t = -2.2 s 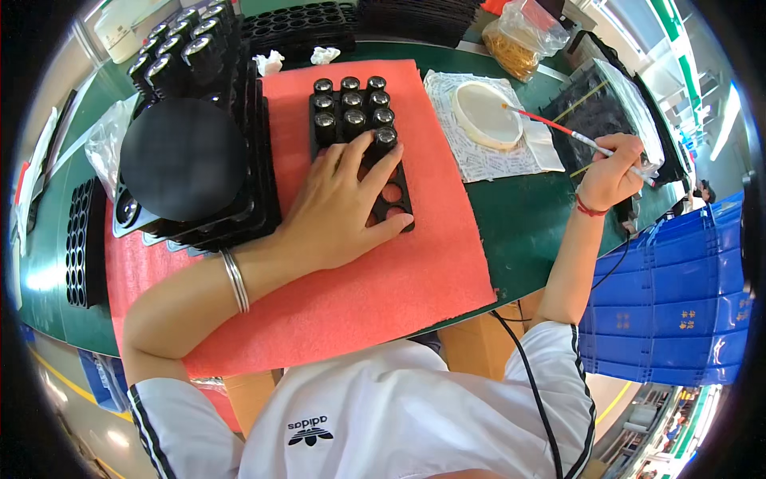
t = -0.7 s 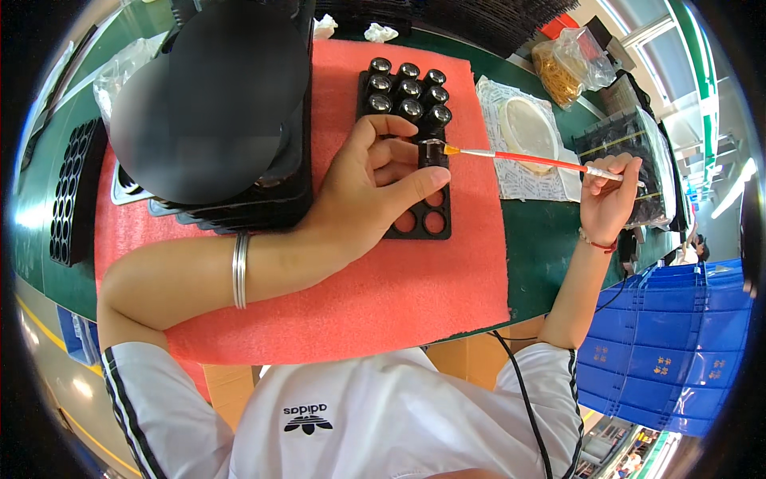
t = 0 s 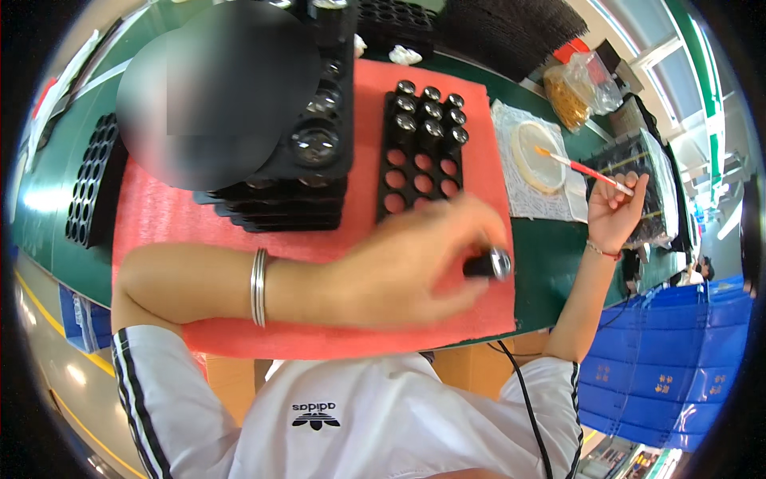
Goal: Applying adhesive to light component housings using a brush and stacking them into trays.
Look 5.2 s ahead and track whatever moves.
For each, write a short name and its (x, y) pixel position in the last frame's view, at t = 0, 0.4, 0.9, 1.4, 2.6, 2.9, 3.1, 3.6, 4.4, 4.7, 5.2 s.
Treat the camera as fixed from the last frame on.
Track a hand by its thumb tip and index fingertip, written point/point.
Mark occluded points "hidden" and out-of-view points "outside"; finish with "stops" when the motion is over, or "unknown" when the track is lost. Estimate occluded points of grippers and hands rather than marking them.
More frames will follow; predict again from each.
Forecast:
red-handled brush: (586, 171) (581, 171) (587, 175) (583, 180) (593, 166) (610, 181) (610, 190) (600, 184) (553, 201) (549, 201) (562, 194)
black cylindrical light housing: (487, 265) (297, 108) (230, 27) stops
black cylindrical light housing: (403, 128) (403, 128) (403, 128) (403, 128) (403, 128) (403, 128) (416, 168) (446, 198) (450, 195) (453, 196) (454, 200)
black tray with round holes: (423, 165) (423, 165) (423, 165) (423, 165) (450, 211) stops
left hand: (475, 282)/(497, 244) (304, 144)/(262, 88) (223, 44)/(194, 10) (257, 24)/(194, 7) (426, 297)/(435, 209) (422, 277)/(424, 190) (427, 260)/(425, 177) (441, 219)/(453, 192) (454, 220)/(451, 187) (454, 222)/(453, 191) (453, 214)/(464, 188)
right hand: (648, 178)/(631, 187) (643, 177)/(628, 185) (649, 182)/(633, 191) (649, 184)/(634, 193) (660, 197)/(636, 194) (671, 215)/(642, 207) (671, 217)/(642, 212) (658, 199)/(631, 201) (651, 192)/(629, 205) (647, 193)/(624, 205) (654, 194)/(632, 205)

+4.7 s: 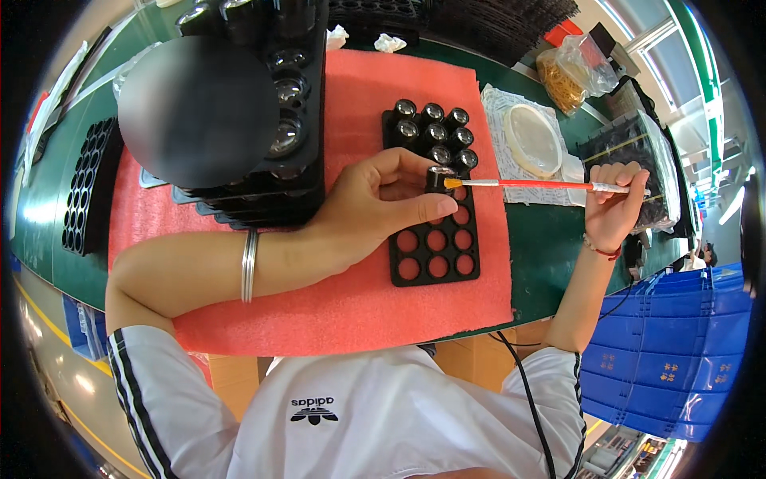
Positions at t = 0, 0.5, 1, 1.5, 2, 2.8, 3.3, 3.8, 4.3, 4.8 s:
red-handled brush: (543, 184) (557, 177) (563, 168) (557, 165) (559, 167) (561, 167) (561, 166) (569, 169) (573, 159) (569, 163)
black cylindrical light housing: (439, 183) (441, 187) (483, 351) (297, 31) (295, 33) (286, 28) (302, 30) (287, 34) stops
left hand: (441, 210)/(439, 178) (440, 202)/(451, 174) (469, 320)/(503, 314) (283, 56)/(261, 13) (284, 59)/(252, 27) (273, 49)/(244, 18) (289, 53)/(260, 20) (278, 83)/(234, 39) (423, 292)/(445, 213) (432, 251)/(443, 172)
right hand: (646, 173)/(623, 186) (654, 174)/(631, 186) (647, 165)/(628, 177) (643, 162)/(624, 173) (643, 163)/(624, 173) (645, 164)/(626, 174) (643, 162)/(624, 174) (646, 168)/(629, 179) stops

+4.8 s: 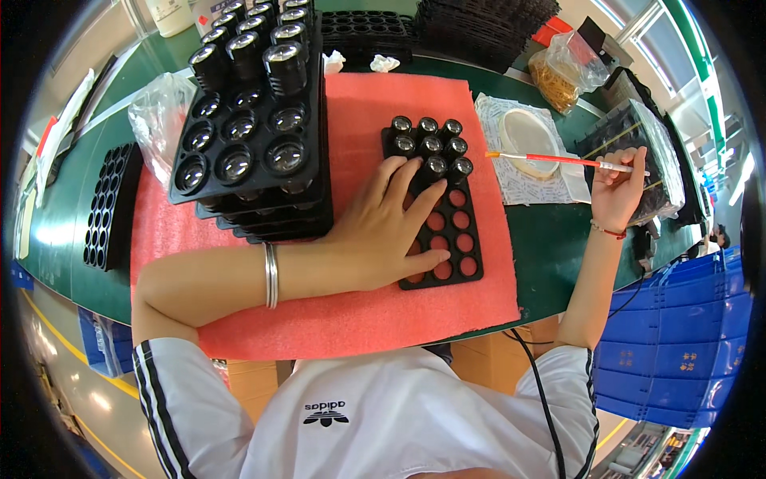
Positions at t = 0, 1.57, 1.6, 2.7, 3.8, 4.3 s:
red-handled brush: (565, 160) (575, 165) (567, 172) (552, 180) (597, 179) (593, 178)
black cylindrical light housing: (432, 170) (442, 186) (442, 185) (445, 196) (369, 316) (232, 101)
left hand: (436, 256)/(441, 180) (448, 209)/(444, 187) (449, 209)/(444, 188) (452, 215)/(450, 198) (368, 300)/(387, 252) (216, 136)/(211, 84)

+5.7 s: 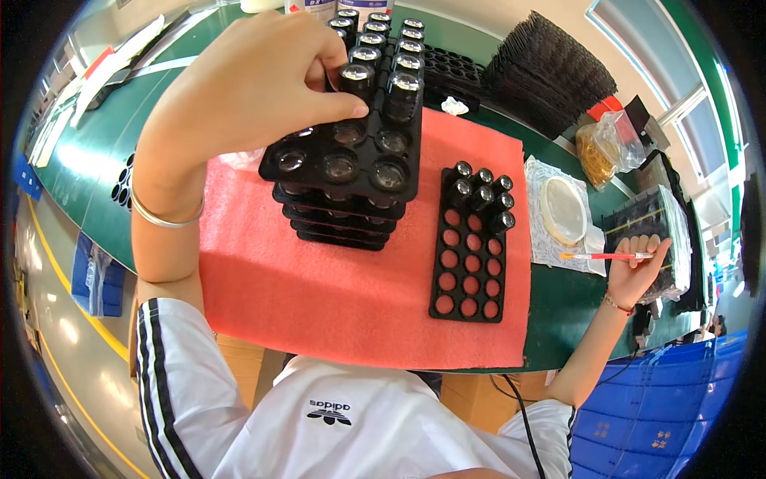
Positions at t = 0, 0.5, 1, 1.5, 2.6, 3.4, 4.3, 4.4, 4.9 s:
left hand: (357, 107)/(328, 73) (359, 107)/(327, 73) (361, 107)/(323, 75) (362, 109)/(323, 76) (358, 108)/(324, 72) (336, 97)/(325, 73) (342, 96)/(323, 86) (344, 95)/(323, 85) (376, 303)/(373, 297)

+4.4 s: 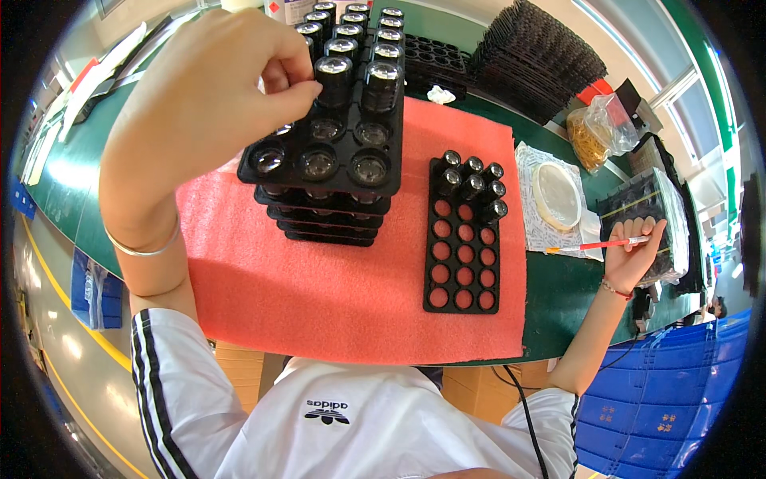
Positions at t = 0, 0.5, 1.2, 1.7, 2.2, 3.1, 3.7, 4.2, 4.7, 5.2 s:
red-handled brush: (598, 245) (597, 244) (598, 247) (603, 230) (619, 233) (595, 209) (581, 221) (566, 225) (573, 214) (567, 219)
black cylindrical light housing: (494, 212) (494, 212) (494, 212) (494, 212) (494, 212) (490, 217) (488, 219) (483, 211) (484, 214) (478, 208)
black tray with round holes: (464, 239) (464, 239) (464, 239) (457, 250) (462, 252) (453, 251) stops
left hand: (320, 90)/(298, 81) (360, 306)/(356, 299) (455, 319)/(474, 252) (462, 307)/(486, 246) (456, 294)/(488, 243) (462, 284)/(489, 229) (473, 232)/(476, 211) (483, 235)/(481, 218) (480, 233)/(485, 223) (479, 226)/(478, 213)
right hand: (664, 222)/(646, 235) (663, 220)/(646, 232) (659, 218)/(642, 231) (667, 229)/(649, 237) (680, 263)/(651, 252) (664, 229)/(640, 230) (657, 222)/(637, 231) (654, 228)/(629, 235) stops

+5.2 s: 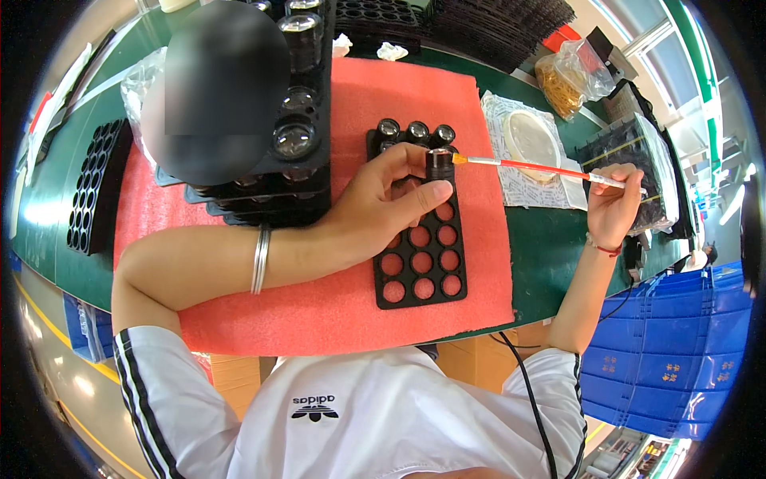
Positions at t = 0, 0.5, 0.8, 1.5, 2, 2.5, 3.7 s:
red-handled brush: (546, 169) (548, 164) (540, 166) (557, 171) (621, 121) (632, 137) (624, 142)
black cylindrical light housing: (439, 166) (441, 163) (440, 163) (449, 181) (484, 343) (220, 78) (169, 81)
left hand: (445, 186)/(443, 172) (443, 183)/(447, 173) (445, 182)/(446, 177) (445, 192)/(458, 181) (458, 324)/(491, 301) (194, 117)/(208, 64) outside/(501, 459)
right hand: (641, 174)/(617, 178) (644, 183)/(623, 181) (636, 183)/(617, 180) (640, 181)/(624, 182) (651, 172)/(643, 171) stops

